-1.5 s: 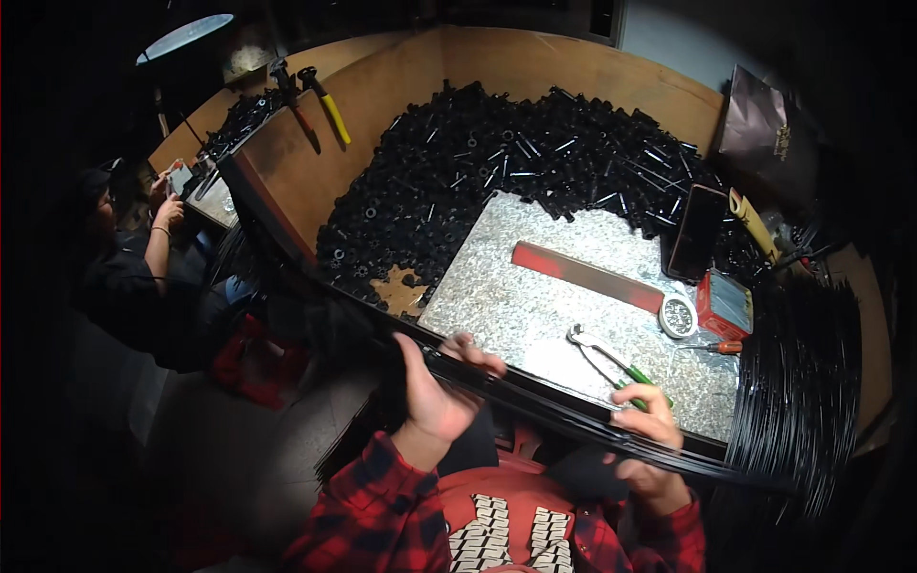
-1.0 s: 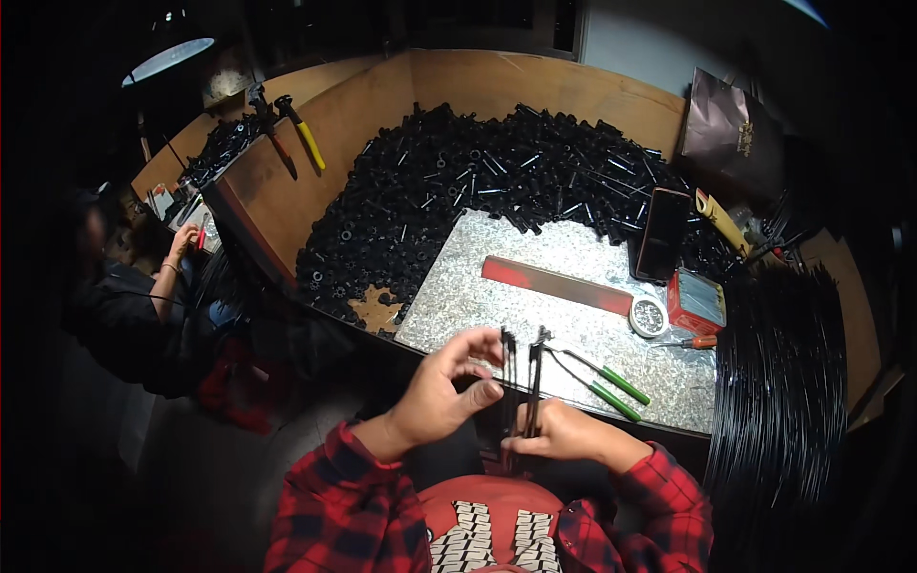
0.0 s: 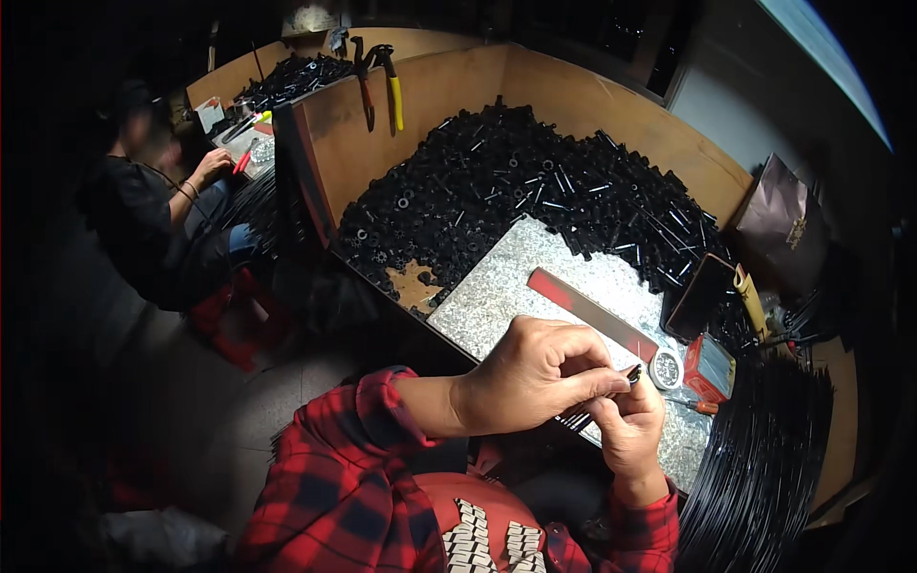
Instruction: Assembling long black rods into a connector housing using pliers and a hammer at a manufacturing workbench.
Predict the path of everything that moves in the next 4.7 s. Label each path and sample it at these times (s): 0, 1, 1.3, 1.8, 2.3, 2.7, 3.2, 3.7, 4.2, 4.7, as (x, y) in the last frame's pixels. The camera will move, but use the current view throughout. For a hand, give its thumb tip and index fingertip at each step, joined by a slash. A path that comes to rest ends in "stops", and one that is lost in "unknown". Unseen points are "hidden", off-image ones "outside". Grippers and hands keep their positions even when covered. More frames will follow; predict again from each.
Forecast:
bundle of long black rods: (599, 401) (591, 379) (561, 373) (564, 373) (567, 372) (564, 375) (565, 381) (566, 392) (563, 371) (557, 383)
black cylindrical connector: hidden hidden (542, 286) (568, 302) (572, 305) (573, 316) (577, 324) (581, 347) (570, 318) (561, 340)
left hand: (610, 380)/(606, 368) (469, 263)/(475, 247) (529, 301)/(547, 269) (555, 322)/(577, 288) (570, 323)/(587, 295) (563, 321)/(583, 302) (563, 326)/(582, 310) (565, 355)/(593, 337) (573, 347)/(575, 295) (561, 360)/(573, 324)
right hand: (587, 396)/(593, 388) (586, 380)/(593, 382) (563, 350)/(573, 356) (569, 348)/(572, 350) (565, 347)/(566, 346) (570, 346)/(559, 350) (570, 349)/(562, 356) (563, 372)/(554, 385) (550, 359)/(568, 370) (547, 371)/(562, 372)

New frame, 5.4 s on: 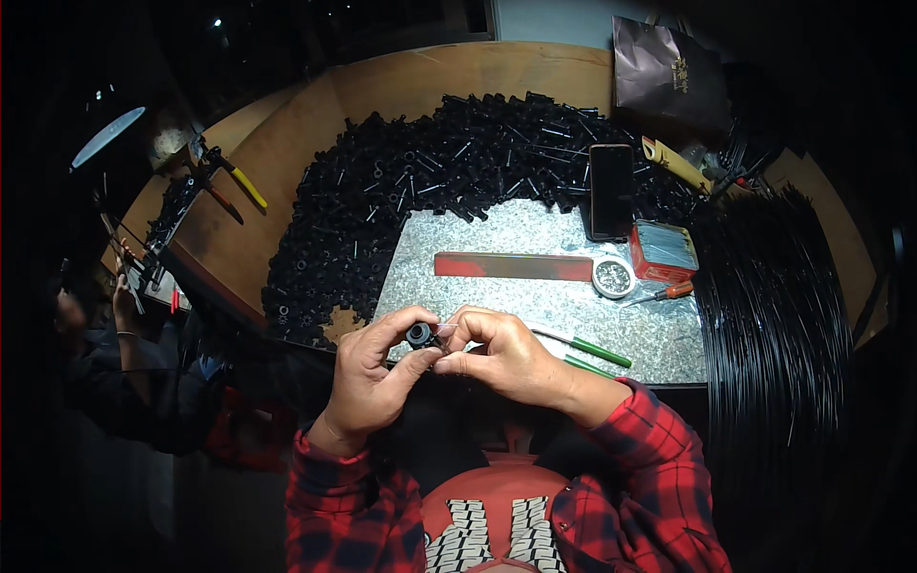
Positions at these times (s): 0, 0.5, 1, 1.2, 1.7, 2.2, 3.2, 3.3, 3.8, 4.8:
bundle of long black rods: (434, 355) (432, 361) (427, 358) (421, 369) (408, 367) (401, 368) (452, 383) (452, 383) (453, 402) (455, 405)
black cylindrical connector: (418, 334) (416, 346) (412, 345) (412, 354) (401, 355) (399, 358) (442, 378) (442, 379) (445, 395) (446, 399)
green-handled pliers: (570, 350) (570, 350) (570, 350) (570, 350) (570, 350) (557, 337) (512, 360) (512, 360) (512, 417) (514, 407)
left hand: (438, 351)/(432, 319) (428, 356)/(432, 326) (447, 362)/(426, 330) (441, 343)/(423, 338) (420, 346)/(408, 337) (425, 350)/(410, 327) (495, 390)/(458, 351) (495, 387)/(461, 355) (481, 443)/(476, 386) (492, 445)/(479, 390)
right hand: (441, 366)/(457, 360) (439, 368)/(455, 360) (432, 368)/(454, 360) (442, 376)/(458, 367) (521, 373)/(532, 359) (566, 359)/(582, 350) (560, 357)/(561, 333) (561, 360)/(562, 337) (549, 450)/(561, 428) (583, 425)/(546, 388)

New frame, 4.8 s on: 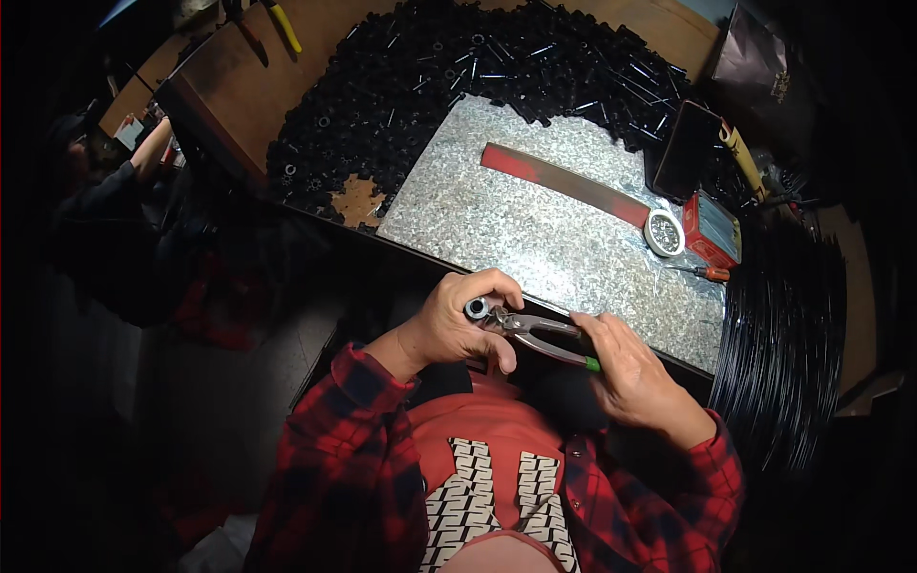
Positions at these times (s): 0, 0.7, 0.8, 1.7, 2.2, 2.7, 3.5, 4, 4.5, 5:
bundle of long black rods: (484, 318) (481, 314) (480, 313) (472, 328) (471, 325) (485, 326) (497, 346) (476, 325) stops
black cylindrical connector: (476, 308) (473, 304) (473, 303) (471, 320) (469, 317) (485, 318) (496, 340) (474, 317) stops
green-handled pliers: (542, 335) (537, 333) (541, 326) (636, 212) (648, 206) (651, 226) (624, 246) (596, 279) (556, 310) (549, 338)
left hand: (518, 375)/(514, 307) (512, 368)/(511, 292) (515, 363)/(512, 284) (513, 382)/(500, 275) (514, 377)/(501, 274) (534, 377)/(518, 275) (545, 394)/(536, 271) (528, 375)/(501, 254) (522, 394)/(506, 263) (535, 373)/(505, 258)
right hand: (603, 376)/(580, 324) (563, 359)/(577, 344) (576, 344)/(588, 332) (667, 235)/(669, 235) (675, 237)/(679, 233) (621, 245)/(610, 261) (551, 276)/(539, 277) (527, 305)/(525, 304) (498, 331)/(504, 319) (500, 332)/(502, 316)

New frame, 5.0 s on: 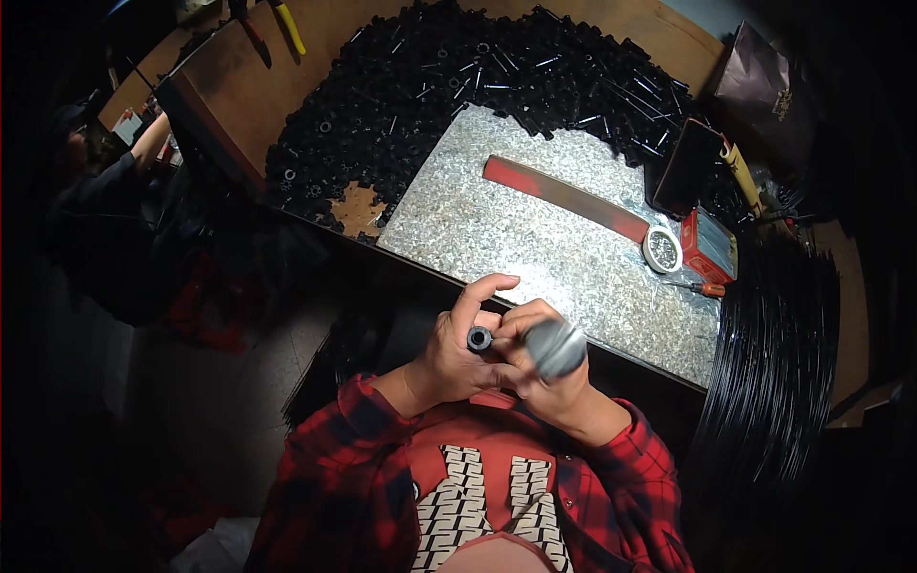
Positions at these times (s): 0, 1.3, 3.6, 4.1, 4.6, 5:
bundle of long black rods: (480, 345) (452, 325) hidden hidden hidden hidden
black cylindrical connector: (479, 338) (445, 317) hidden hidden hidden hidden
green-handled pliers: (546, 352) (523, 339) (617, 302) stops
left hand: (534, 390)/(506, 275) (504, 365)/(489, 275) (264, 264)/(283, 266) (359, 299)/(349, 285) (370, 315)/(364, 294) (368, 320)/(362, 295)
right hand: (500, 349)/(503, 334) (571, 354)/(557, 307) (703, 352)/(724, 367) (723, 351)/(729, 358) (781, 333)/(783, 342) (790, 325)/(790, 333)

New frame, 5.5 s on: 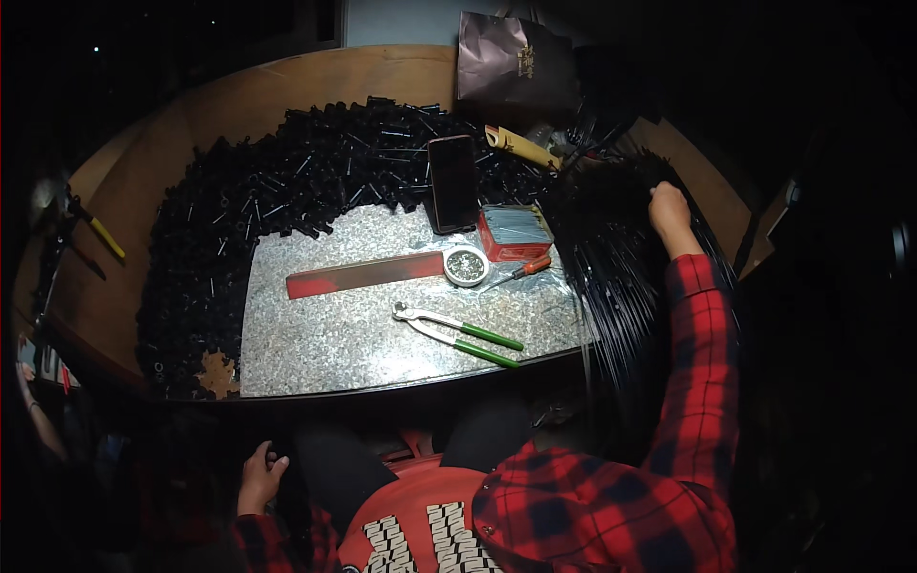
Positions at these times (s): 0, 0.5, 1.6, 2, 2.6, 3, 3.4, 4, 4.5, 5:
bundle of long black rods: (648, 201) (580, 152) (285, 309) (235, 321) (217, 319) (284, 371) (269, 362) (295, 318) (274, 313) (326, 278)
left hand: (284, 462)/(267, 442) (307, 411)/(287, 378) (327, 333)/(336, 302) (178, 269)/(181, 256) (232, 283)/(234, 267) (323, 355)/(318, 326) (295, 339)/(296, 334) (331, 312)/(331, 290) (315, 320)/(316, 298) (356, 296)/(365, 271)
right hand: (656, 189)/(659, 194) (580, 173)/(595, 195) (349, 353)/(340, 328) (419, 416)/(417, 375) (497, 318)/(489, 327) (407, 356)/(401, 347) (571, 273)/(581, 273) (562, 189)/(563, 187) (374, 383)/(358, 354) (391, 400)/(402, 406)

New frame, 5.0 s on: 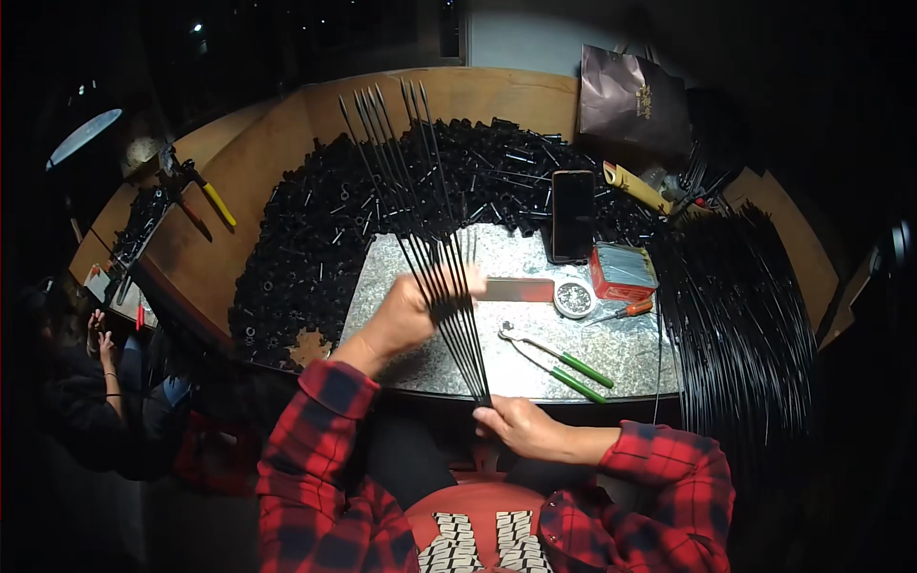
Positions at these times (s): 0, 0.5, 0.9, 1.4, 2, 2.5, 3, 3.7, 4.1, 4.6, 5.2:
bundle of long black rods: (441, 286) (457, 359) (475, 366) (474, 357) (472, 353) (471, 347) stops
left hand: (470, 309)/(483, 288) (468, 427)/(487, 364) (481, 417)/(495, 369) (487, 417)/(492, 358) (486, 415)/(484, 346) (486, 419)/(478, 345) stops
right hand: (478, 412)/(486, 420) (476, 425)/(475, 414) (537, 453)/(550, 438) (643, 442)/(658, 440) (541, 300)/(509, 280) (527, 268)/(493, 244) (632, 267)/(632, 266) (529, 276)/(515, 265) (494, 275)/(489, 271) (495, 275)/(492, 272) (506, 277)/(499, 273)

